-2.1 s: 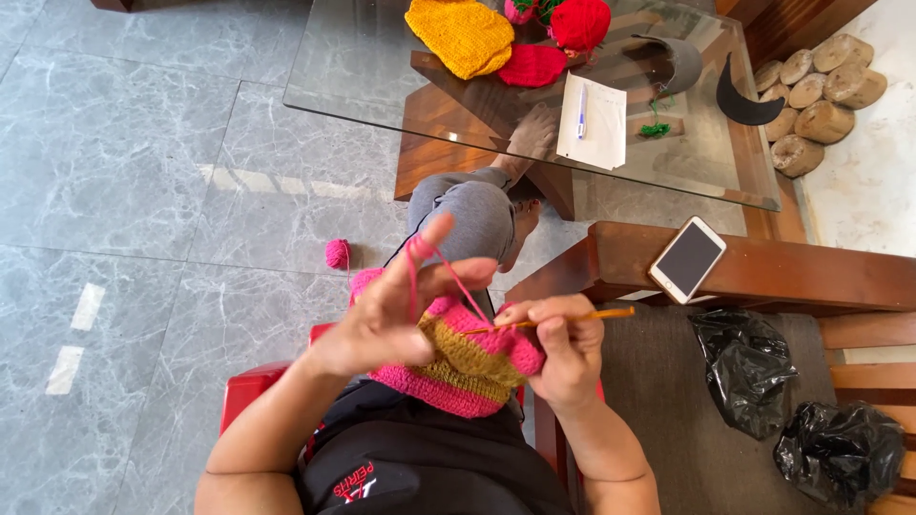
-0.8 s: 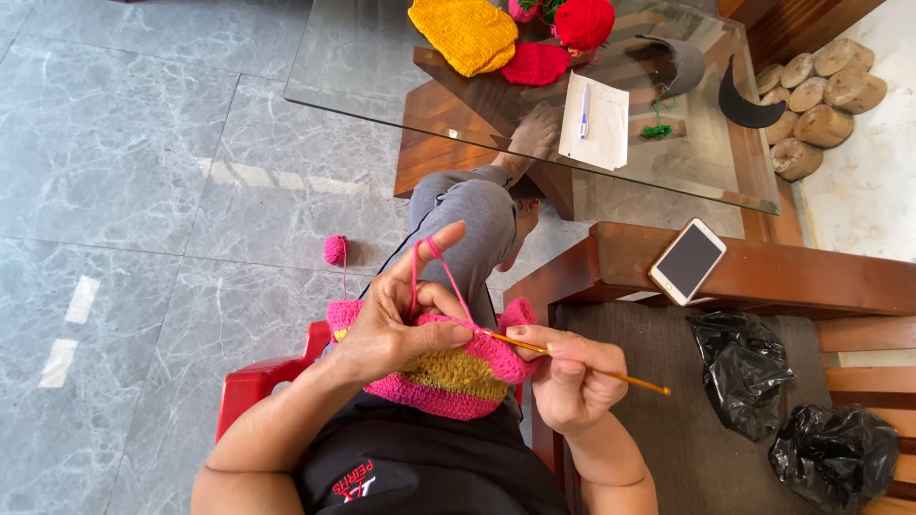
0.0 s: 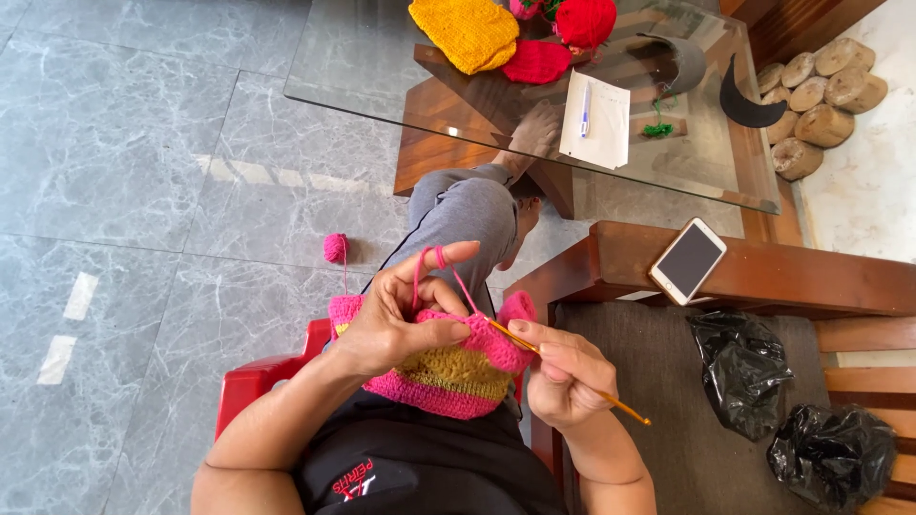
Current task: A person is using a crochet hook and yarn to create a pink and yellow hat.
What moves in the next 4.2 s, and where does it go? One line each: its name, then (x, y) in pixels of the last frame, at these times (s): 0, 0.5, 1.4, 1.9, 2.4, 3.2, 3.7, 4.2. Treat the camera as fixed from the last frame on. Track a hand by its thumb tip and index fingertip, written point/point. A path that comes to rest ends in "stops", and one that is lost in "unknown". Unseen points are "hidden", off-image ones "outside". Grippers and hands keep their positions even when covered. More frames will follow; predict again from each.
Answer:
orange crochet hook: (567, 370) (571, 374) (510, 336) (538, 319) (565, 314) (565, 362) (554, 312) (549, 317)
left hand: (467, 328)/(473, 248) (474, 352)/(489, 261) (474, 337)/(477, 252) (490, 348)/(491, 249) (474, 342)/(488, 271) (466, 319)/(470, 308) (480, 344)/(485, 318) (426, 311)/(461, 270)
right hand: (556, 363)/(551, 354) (560, 372)/(546, 359) (495, 331)/(492, 326) (543, 324)/(529, 315) (572, 310)/(555, 311) (561, 368)/(536, 342) (559, 307)/(535, 313) (560, 307)/(540, 315)

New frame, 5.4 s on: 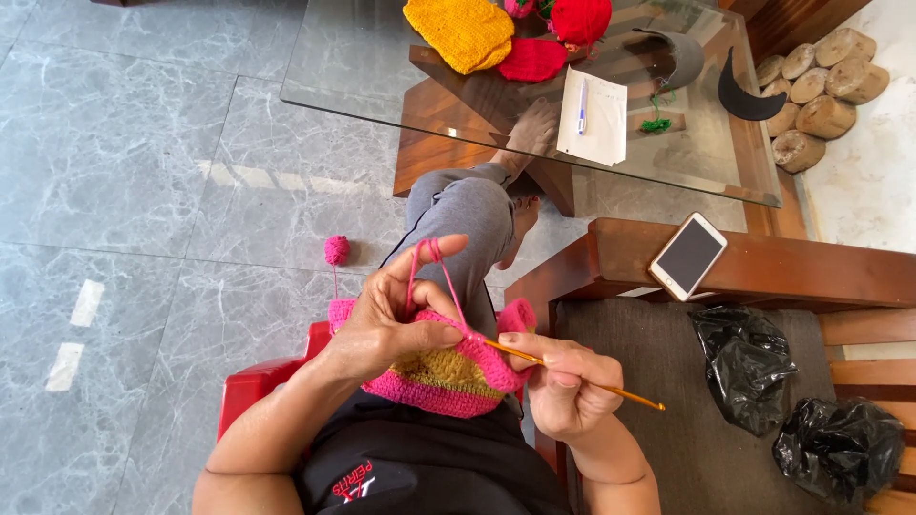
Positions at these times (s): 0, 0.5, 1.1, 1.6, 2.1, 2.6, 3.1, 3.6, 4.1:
pink and yellow crocheted hat: (444, 369) (451, 373) (441, 368) (440, 372) (441, 373) (438, 373) (446, 370) (442, 347) (460, 331)
orange crochet hook: (572, 373) (503, 349) (564, 384) (543, 394) (544, 394) (547, 393) (521, 350) (498, 273) (471, 231)
left hand: (459, 334)/(461, 240) (489, 350)/(459, 237) (457, 337)/(474, 258) (450, 351)/(485, 291) (463, 351)/(478, 257) (444, 352)/(480, 267) (478, 336)/(458, 239) (436, 281)/(437, 273) (403, 245)/(407, 243)
right hand: (568, 376)/(559, 363) (497, 352)/(490, 346) (556, 378)/(546, 368) (532, 397)/(527, 384) (529, 390)/(529, 375) (538, 396)/(533, 381) (513, 353)/(501, 342) (481, 330)/(488, 318) (564, 308)/(557, 298)

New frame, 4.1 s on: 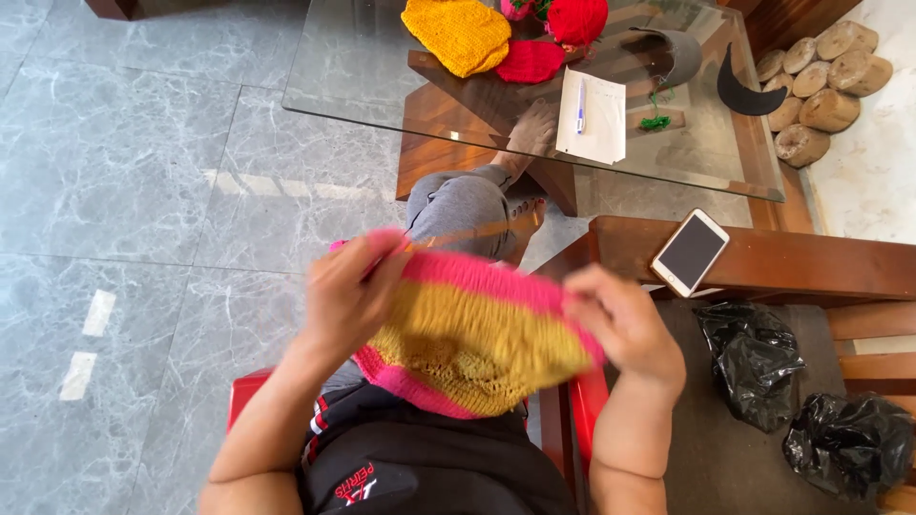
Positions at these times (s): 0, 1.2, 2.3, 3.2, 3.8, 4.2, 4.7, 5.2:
pink and yellow crocheted hat: (461, 332) (462, 337) (439, 301) (468, 275) (457, 318) (458, 324) (464, 384) (456, 381)
orange crochet hook: (469, 233) (496, 239) (296, 149) (447, 112) (598, 260) (538, 267) (555, 347) (543, 316)
left hand: (402, 249)/(407, 247) (449, 252)/(450, 253) (201, 227)/(202, 219) (395, 147)/(397, 154) (527, 247)/(508, 256) (493, 268)/(438, 171) (463, 398)/(456, 253) (453, 366)/(455, 251)
right hand: (564, 307)/(557, 297) (532, 279)/(527, 231) (634, 309)/(628, 293) (551, 304)/(556, 270) (578, 259)/(550, 207) (523, 284)/(517, 261) (549, 351)/(536, 341) (536, 315)/(515, 315)

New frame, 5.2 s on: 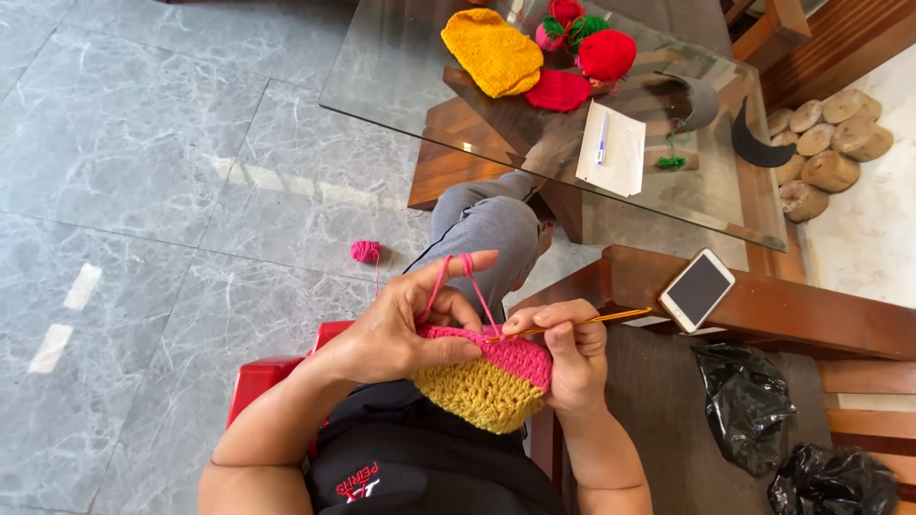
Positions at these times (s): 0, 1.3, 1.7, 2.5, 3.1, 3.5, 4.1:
pink and yellow crocheted hat: (481, 378) (478, 363) (495, 355) (484, 362) (488, 362) (499, 359) (493, 364)
orange crochet hook: (570, 325) (548, 343) (592, 328) (531, 342) (567, 353) (597, 336) (565, 345)
left hand: (483, 361)/(495, 250) (512, 353)/(514, 291) (470, 344)/(489, 306) (497, 343)/(491, 251) (498, 345)/(498, 277) (476, 301)/(469, 302) (509, 368)/(480, 244)
right hand: (563, 323)/(540, 321) (519, 341)/(509, 331) (574, 329)/(558, 325) (519, 358)/(510, 345) (552, 354)/(531, 338) (604, 336)/(580, 333) (564, 345)/(542, 335)

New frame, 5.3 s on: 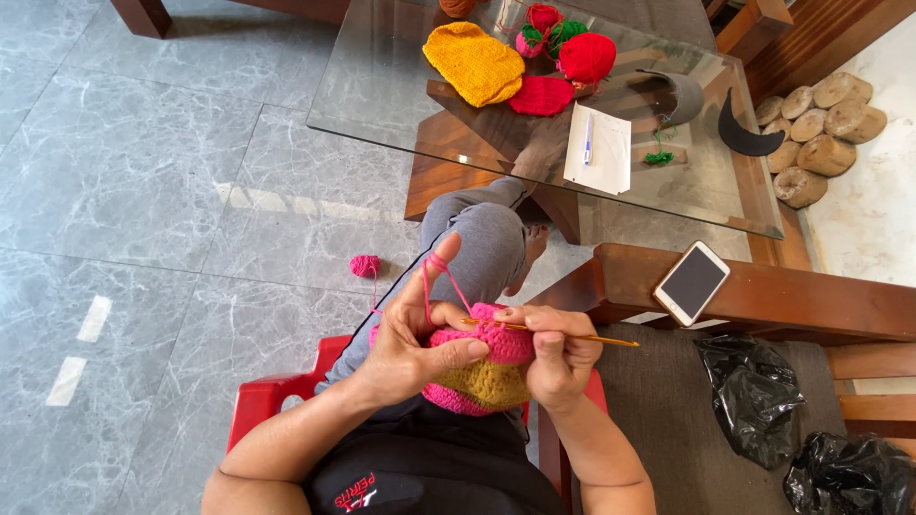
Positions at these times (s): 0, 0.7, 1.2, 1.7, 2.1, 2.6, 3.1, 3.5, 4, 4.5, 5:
pink and yellow crocheted hat: (478, 369) (468, 364) (471, 366) (476, 367) (469, 372) (468, 376) (475, 372) (500, 372) (521, 423) (451, 323) (449, 331)
orange crochet hook: (552, 332) (510, 359) (559, 365) (583, 366) (573, 352) (569, 356) (539, 336) (623, 363) (757, 439) (588, 234) (582, 256)
left hand: (489, 355)/(451, 240) (495, 353)/(447, 247) (469, 335)/(461, 257) (472, 340)/(479, 266) (473, 352)/(482, 273) (459, 350)/(485, 287) (485, 363)/(489, 274) (467, 389)/(498, 347) (542, 401)/(549, 355) (476, 216)/(473, 200) (505, 285)/(525, 173)
right hand: (552, 334)/(529, 324) (498, 364)/(494, 352) (559, 374)/(542, 349) (580, 367)/(561, 356) (572, 356)/(550, 345) (571, 367)/(547, 350) (535, 338)/(519, 334) (623, 366)/(600, 357) (752, 444)/(749, 429) (590, 224)/(577, 227) (585, 251)/(569, 252)

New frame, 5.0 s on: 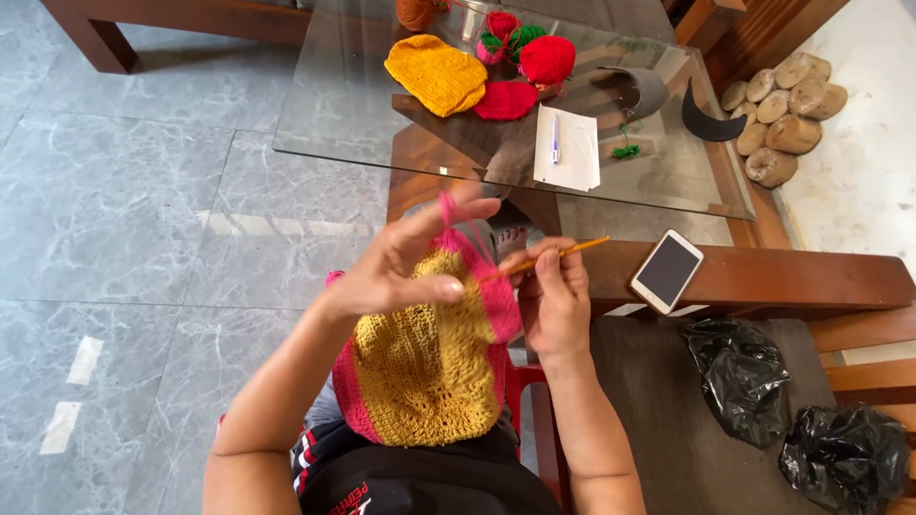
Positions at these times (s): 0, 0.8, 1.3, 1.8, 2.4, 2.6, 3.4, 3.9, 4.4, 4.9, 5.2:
pink and yellow crocheted hat: (424, 343) (418, 362) (420, 372) (423, 373) (426, 371) (423, 371) (420, 376) (416, 377) (414, 376) (419, 373) (425, 374)
orange crochet hook: (547, 257) (500, 318) (523, 318) (538, 321) (549, 328) (540, 338) (538, 325) (481, 383) (534, 369) (524, 320) (524, 323)
left hand: (467, 294)/(475, 184) (462, 340)/(407, 235) (446, 307)/(410, 232) (408, 310)/(440, 318) (418, 334)/(393, 358) (411, 367)/(439, 273) (453, 355)/(452, 280) (451, 331)/(439, 274) (451, 344)/(446, 311) (449, 352)/(454, 322) (421, 296)/(407, 294)
right hand: (549, 252)/(535, 254) (501, 319)/(490, 311) (530, 313)/(513, 311) (539, 318)/(524, 315) (546, 329)/(528, 325) (530, 337)/(514, 330) (541, 325)/(522, 321) (469, 367)/(467, 358) (525, 376)/(510, 356) (522, 316)/(504, 322) (528, 316)/(509, 325)

